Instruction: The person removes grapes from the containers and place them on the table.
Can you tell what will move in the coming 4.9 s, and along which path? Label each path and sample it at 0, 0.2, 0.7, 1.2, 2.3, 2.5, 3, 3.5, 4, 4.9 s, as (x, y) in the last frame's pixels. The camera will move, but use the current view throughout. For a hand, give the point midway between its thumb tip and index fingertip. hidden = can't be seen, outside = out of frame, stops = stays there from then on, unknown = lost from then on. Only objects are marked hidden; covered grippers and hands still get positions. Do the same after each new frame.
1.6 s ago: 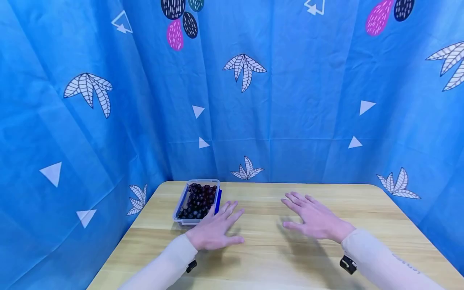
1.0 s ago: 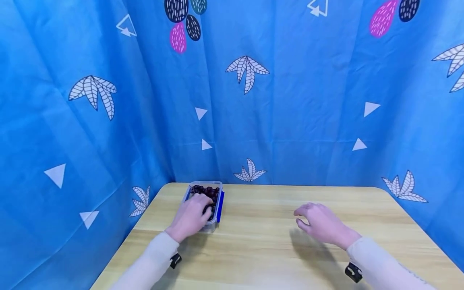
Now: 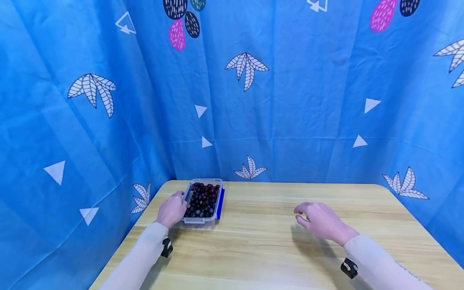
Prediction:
clear plastic container with blue clips: (202, 201) (202, 201) (202, 202) (203, 202) (202, 204) (203, 204) (207, 205) (213, 210) (221, 216) (234, 226)
bunch of black grapes: (200, 208) (200, 208) (200, 208) (200, 208) (200, 208) (201, 209) (205, 211) (211, 215) (220, 222) (233, 234)
left hand: (180, 199) (180, 201) (180, 201) (181, 201) (180, 202) (181, 202) (184, 204) (190, 209) (198, 214) (208, 225)
right hand: (293, 216) (291, 217) (273, 212) (242, 196) (213, 194) (214, 195) (217, 197) (224, 201) (232, 208) (245, 217)

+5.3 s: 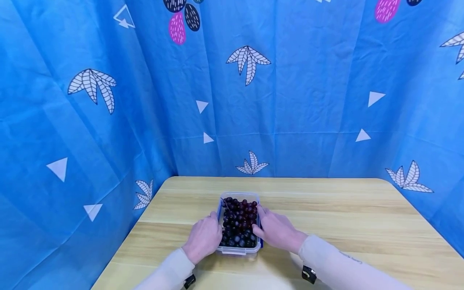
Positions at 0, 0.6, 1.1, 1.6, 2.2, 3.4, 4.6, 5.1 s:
clear plastic container with blue clips: (239, 225) (243, 228) (245, 230) stops
bunch of black grapes: (239, 233) (242, 237) (244, 238) stops
left hand: (215, 224) (218, 226) (219, 230) (220, 231) (222, 225) (224, 212) stops
right hand: (252, 216) (256, 219) (259, 220) (259, 220) (259, 220) (259, 220) (250, 220) (240, 226)

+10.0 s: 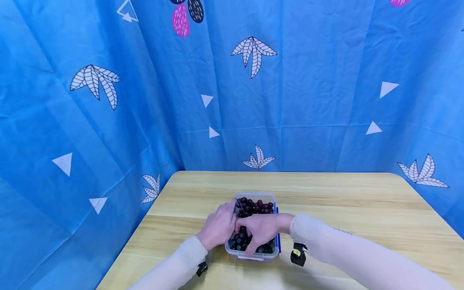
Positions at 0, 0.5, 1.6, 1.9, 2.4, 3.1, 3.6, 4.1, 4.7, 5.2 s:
bunch of black grapes: (252, 239) (254, 236) (261, 222) (268, 216) (281, 209) (295, 212) (300, 220) stops
right hand: (238, 245) (241, 235) (248, 214) (255, 207) (269, 200) (286, 199) (292, 206) (292, 207) (293, 204) (293, 209)

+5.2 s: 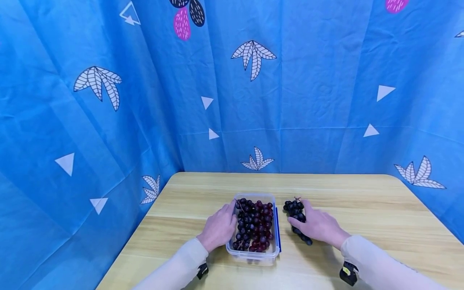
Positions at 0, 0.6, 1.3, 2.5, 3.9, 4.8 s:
bunch of black grapes: (298, 220) (297, 220) (298, 219) (296, 222) (292, 226) (291, 227)

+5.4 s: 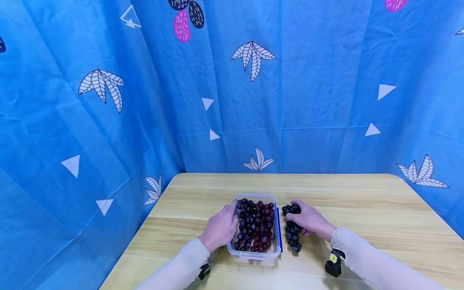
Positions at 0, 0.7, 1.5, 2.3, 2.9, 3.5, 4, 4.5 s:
right hand: (287, 210) (288, 208) (286, 215) (285, 213) (283, 206) (260, 203) (247, 204) (254, 211)

